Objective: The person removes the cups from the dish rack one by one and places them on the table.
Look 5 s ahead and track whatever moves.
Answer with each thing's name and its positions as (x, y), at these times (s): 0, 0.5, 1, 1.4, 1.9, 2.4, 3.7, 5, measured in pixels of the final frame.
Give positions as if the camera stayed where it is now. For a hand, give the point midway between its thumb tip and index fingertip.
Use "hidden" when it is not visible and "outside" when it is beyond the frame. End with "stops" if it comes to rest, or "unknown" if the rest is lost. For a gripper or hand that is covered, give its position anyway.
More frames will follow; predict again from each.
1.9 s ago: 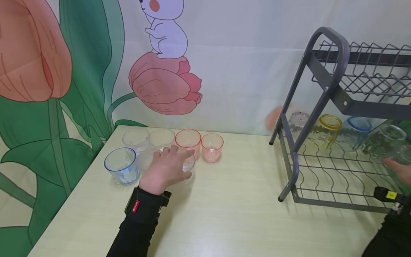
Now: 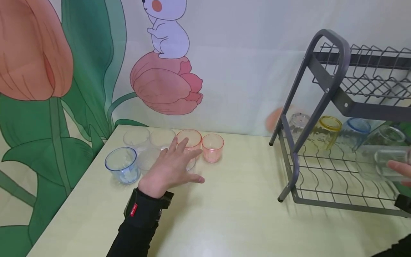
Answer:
clear glass tumbler: hidden hidden (331, 151) (294, 147) (254, 147) (246, 149) (226, 156) (213, 168)
left hand: (198, 162) (203, 159) (211, 153) (219, 150) (224, 148) (225, 150) (216, 153) (212, 159)

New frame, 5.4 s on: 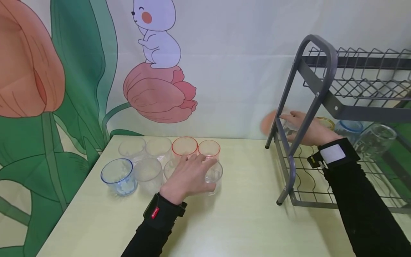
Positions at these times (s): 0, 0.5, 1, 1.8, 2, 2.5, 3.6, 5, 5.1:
clear faceted glass tumbler: (291, 128) (290, 128) (289, 129) (293, 132) (302, 137) (320, 148) (332, 164) (308, 185) (302, 186)
left hand: (209, 167) (209, 167) (210, 168) (216, 170) (219, 171) (220, 174) (225, 176) (228, 180) (229, 180)
right hand: (272, 127) (270, 129) (271, 130) (279, 130) (286, 135) (301, 143) (315, 156) (294, 172) (290, 174)

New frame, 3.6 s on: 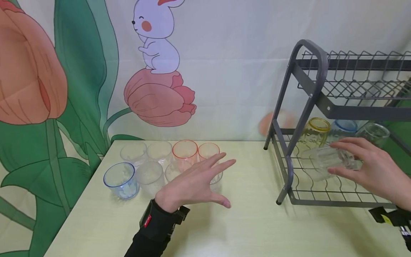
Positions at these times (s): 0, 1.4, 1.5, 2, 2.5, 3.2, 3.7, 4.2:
clear faceted glass tumbler: (328, 161) (302, 179) (296, 181) (278, 180) (267, 181) (257, 184) (241, 191) (227, 195)
left hand: (226, 177) (229, 181) (230, 181) (234, 183) (237, 183) (234, 183) (225, 187) (215, 190)
right hand: (313, 155) (292, 171) (288, 173) (274, 172) (265, 171) (256, 173) (266, 177) (288, 162)

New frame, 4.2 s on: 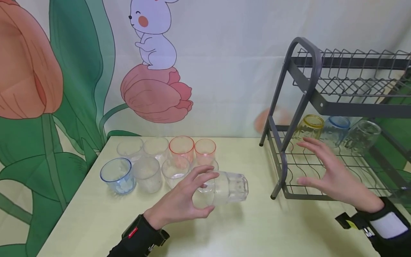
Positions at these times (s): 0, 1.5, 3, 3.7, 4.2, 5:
clear faceted glass tumbler: (222, 189) (184, 205) (143, 212) (121, 210) (115, 208) (111, 208)
yellow glass tumbler: (309, 131) (310, 131) (309, 131) (312, 131) (314, 132) (317, 134)
left hand: (210, 185) (178, 198) (144, 202) (127, 199) (121, 196) (121, 194)
right hand: (282, 158) (292, 123) (291, 123) (295, 124) (296, 124) (301, 125)

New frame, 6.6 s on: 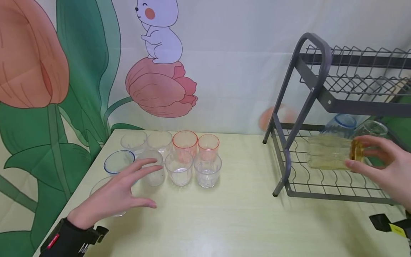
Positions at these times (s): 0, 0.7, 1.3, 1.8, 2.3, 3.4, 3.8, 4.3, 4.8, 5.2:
yellow glass tumbler: (334, 153) (301, 161) (262, 171) (243, 178) (239, 178) (223, 185) (208, 192) (191, 197) (181, 197) (167, 198)
left hand: (160, 180) (181, 175) (202, 175) (214, 176) (219, 175) (210, 179) (200, 185) (189, 191) (180, 190) (169, 189)
right hand: (330, 145) (301, 157) (266, 166) (249, 172) (245, 172) (245, 182) (259, 180) (284, 156) (303, 129) (314, 119)

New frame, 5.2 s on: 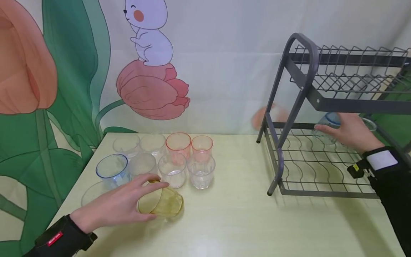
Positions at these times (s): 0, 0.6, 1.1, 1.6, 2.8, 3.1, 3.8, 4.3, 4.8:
yellow glass tumbler: (161, 201) (148, 200) (142, 199) (141, 199) (142, 202) stops
blue glass tumbler: (328, 127) (327, 127) (326, 127) (325, 126) (325, 129) (326, 125) (329, 129) (326, 135) (332, 148)
left hand: (163, 192) (154, 193) (153, 193) (155, 191) (156, 193) (160, 190) (174, 176) (190, 167) (196, 162)
right hand: (306, 117) (308, 115) (308, 117) (306, 119) (308, 119) (310, 111) (314, 120) (316, 122) (323, 134)

